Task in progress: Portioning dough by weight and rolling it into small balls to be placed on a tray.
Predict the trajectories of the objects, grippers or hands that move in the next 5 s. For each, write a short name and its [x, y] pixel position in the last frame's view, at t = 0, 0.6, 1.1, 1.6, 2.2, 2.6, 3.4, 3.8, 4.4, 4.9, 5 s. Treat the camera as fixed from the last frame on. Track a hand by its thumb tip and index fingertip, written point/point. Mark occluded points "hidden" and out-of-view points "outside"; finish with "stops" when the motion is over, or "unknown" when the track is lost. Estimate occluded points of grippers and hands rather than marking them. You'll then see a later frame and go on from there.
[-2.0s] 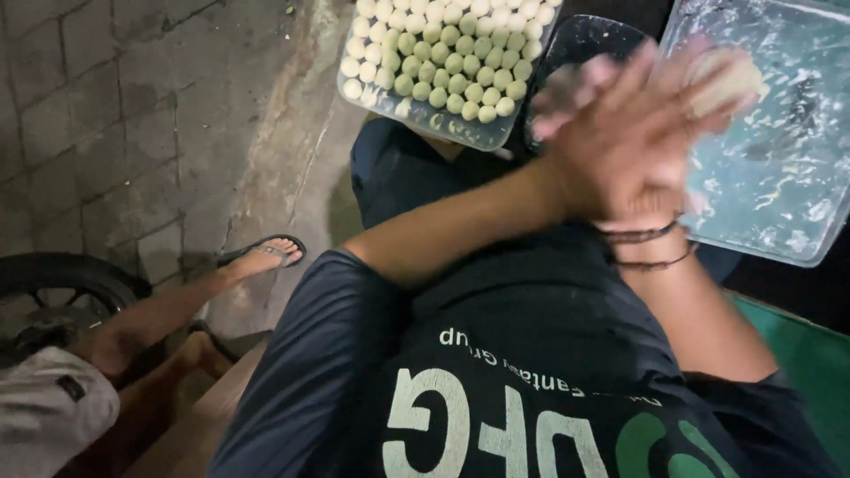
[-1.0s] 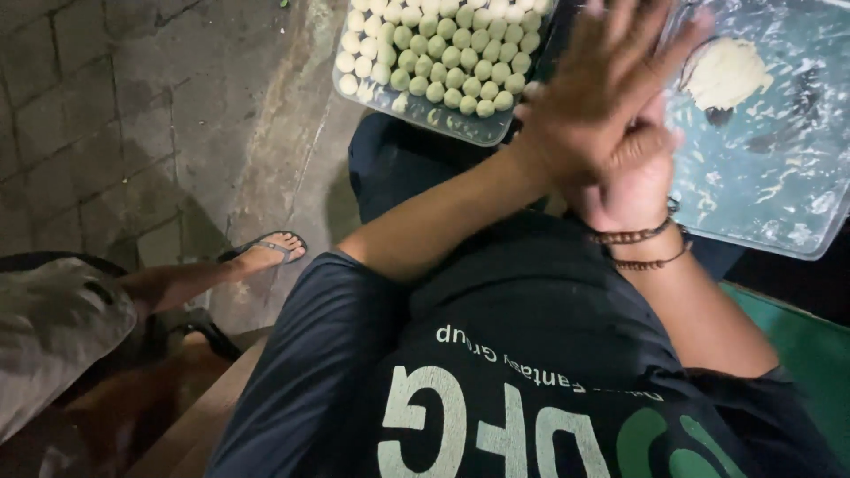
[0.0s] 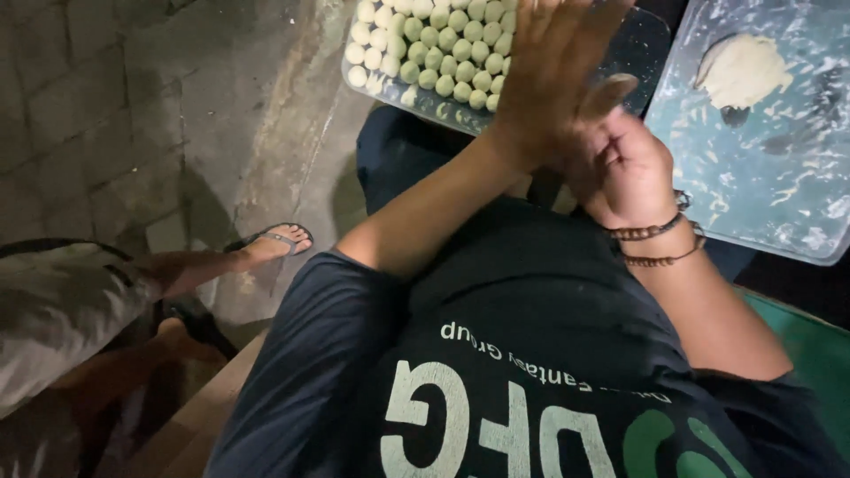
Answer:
small dough ball: hidden [502, 110] [370, 83] stops
small dough portion: hidden hidden hidden hidden hidden hidden hidden hidden [663, 130] [604, 72] [603, 70]
floury clear plastic tray: [770, 126] [770, 126] [770, 126] [770, 126] [770, 126] [770, 126] [770, 126] [782, 123] [784, 119] stops
left hand: [632, 83]/outside [495, 118]/[494, 104] [370, 87]/[363, 73] [376, 91]/[366, 75] [458, 127]/[461, 120] [471, 136]/[474, 128] [596, 224]/[619, 217] [599, 225]/[609, 216] [610, 211]/[604, 197] [586, 213]/[584, 213] [571, 204]/[567, 207]
right hand: [599, 106]/[563, 104] [559, 114]/[540, 106] [621, 113]/[612, 111] [742, 111]/[731, 117] [701, 57]/[720, 73] [712, 78]/[735, 75] [695, 91]/[698, 106] [690, 85]/[689, 112] [661, 128]/[671, 134] [615, 71]/[620, 62] [610, 71]/[610, 68]

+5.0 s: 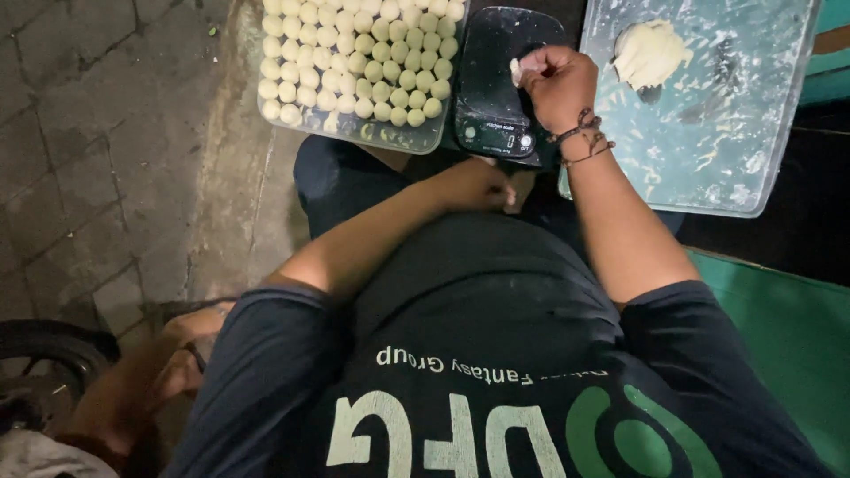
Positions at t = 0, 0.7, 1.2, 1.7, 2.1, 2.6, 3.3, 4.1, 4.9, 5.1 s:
left hand: [512, 203]/[509, 206] [481, 197]/[487, 195] [478, 196]/[483, 193] [477, 195]/[482, 192] [478, 197]/[483, 197] [477, 198]/[483, 195] [475, 195]/[480, 196] stops
right hand: [524, 71]/[523, 69] [538, 87]/[515, 77] [646, 71]/[645, 68] [642, 78]/[639, 79] [625, 107]/[639, 79] [542, 67]/[524, 65] [531, 69]/[523, 70] [537, 79]/[530, 72] [526, 75]/[523, 80] [534, 68]/[553, 108]

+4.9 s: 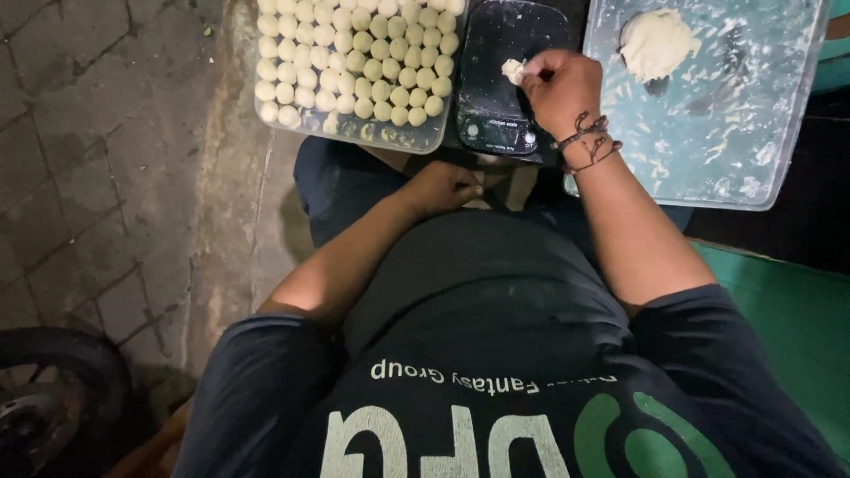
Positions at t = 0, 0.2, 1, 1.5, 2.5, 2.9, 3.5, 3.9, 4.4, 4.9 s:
left hand: [478, 193]/[481, 193] [478, 194]/[478, 194] [479, 193]/[481, 191] [479, 192]/[483, 193] [471, 194]/[474, 191] [478, 192]/[479, 192] [477, 192]/[476, 193] [486, 183]/[488, 177] [460, 38]/[483, 37] [465, 54]/[477, 42]
right hand: [528, 70]/[525, 75] [536, 63]/[556, 104] [551, 85]/[562, 94] [626, 80]/[624, 80] [636, 55]/[629, 54] [609, 53]/[605, 45] [528, 66]/[518, 69] [518, 68]/[523, 59] [481, 89]/[479, 86] [524, 95]/[503, 74]

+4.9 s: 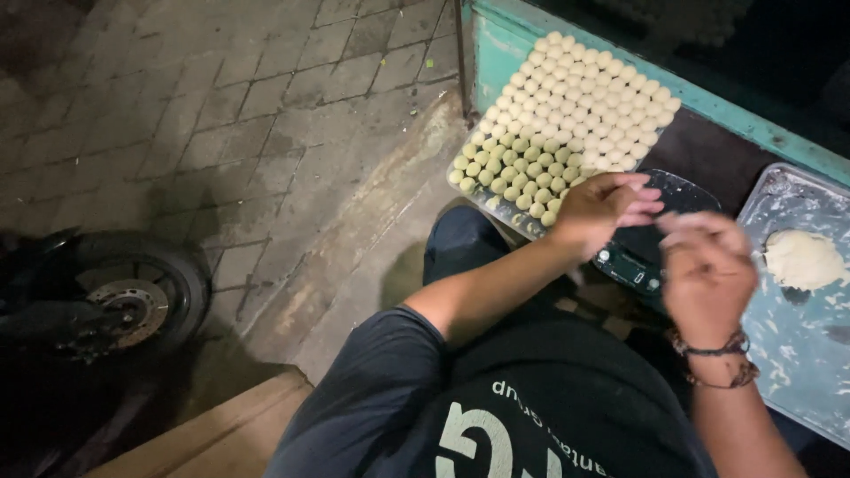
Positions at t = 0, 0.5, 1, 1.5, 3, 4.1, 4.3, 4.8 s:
left hand: [641, 192]/[651, 189] [714, 287]/[745, 216] [757, 353]/[819, 259] [748, 324]/[797, 232] [737, 315]/[768, 218] [727, 299]/[767, 221] [678, 215]/[682, 148] [625, 253]/[630, 230]
right hand: [679, 238]/[669, 216] [801, 247]/[733, 181] [823, 261]/[752, 204] [787, 289]/[734, 245] [822, 263]/[736, 207] [746, 238]/[684, 181] [660, 239]/[631, 217] [632, 241]/[637, 237]

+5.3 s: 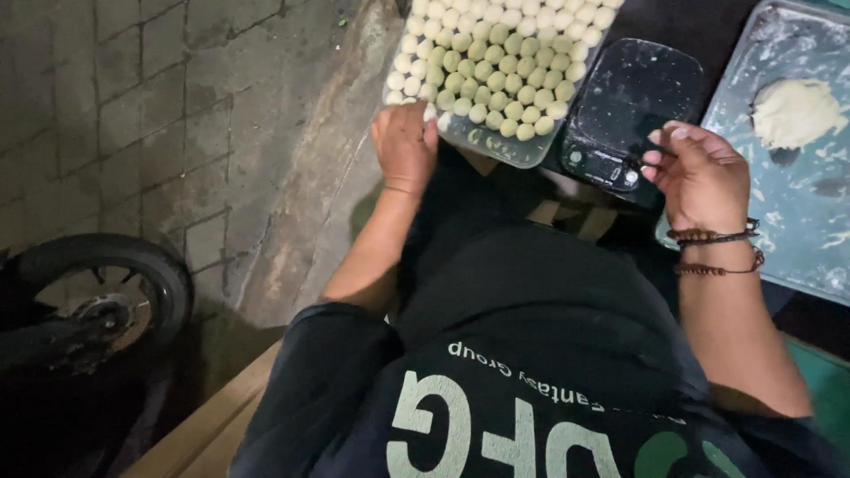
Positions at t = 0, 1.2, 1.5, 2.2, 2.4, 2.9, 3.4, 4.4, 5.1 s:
small dough portion: hidden hidden hidden hidden hidden hidden [773, 151] [636, 115] [636, 115]
left hand: [434, 121]/[425, 103] [477, 167]/[480, 145] [481, 167]/[485, 147] [479, 167]/[484, 150] [481, 166]/[487, 152] [484, 167]/[489, 153] stops
right hand: [674, 130]/[670, 129] [797, 126]/[811, 151] [810, 135]/[821, 116] [802, 136]/[798, 140] [829, 144]/[812, 135] [796, 145]/[793, 157] [768, 170]/[775, 144] [681, 115]/[676, 105] [723, 141]/[712, 127]

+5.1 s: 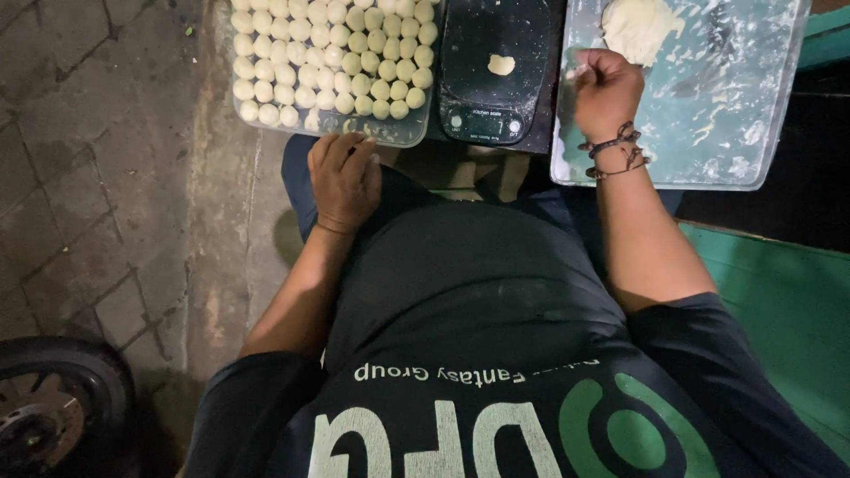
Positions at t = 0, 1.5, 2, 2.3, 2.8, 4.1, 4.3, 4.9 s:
large dough lump: [640, 28] [615, 32] [627, 33] [627, 33] [627, 33] [627, 33] [627, 33] [631, 17]
right hand: [589, 68]/[576, 57] [636, 42]/[642, 31] [533, 43]/[523, 37] [506, 57]/[508, 60] [547, 78]/[555, 93] [565, 84]/[554, 97] [601, 43]/[588, 36] [643, 31]/[643, 40]

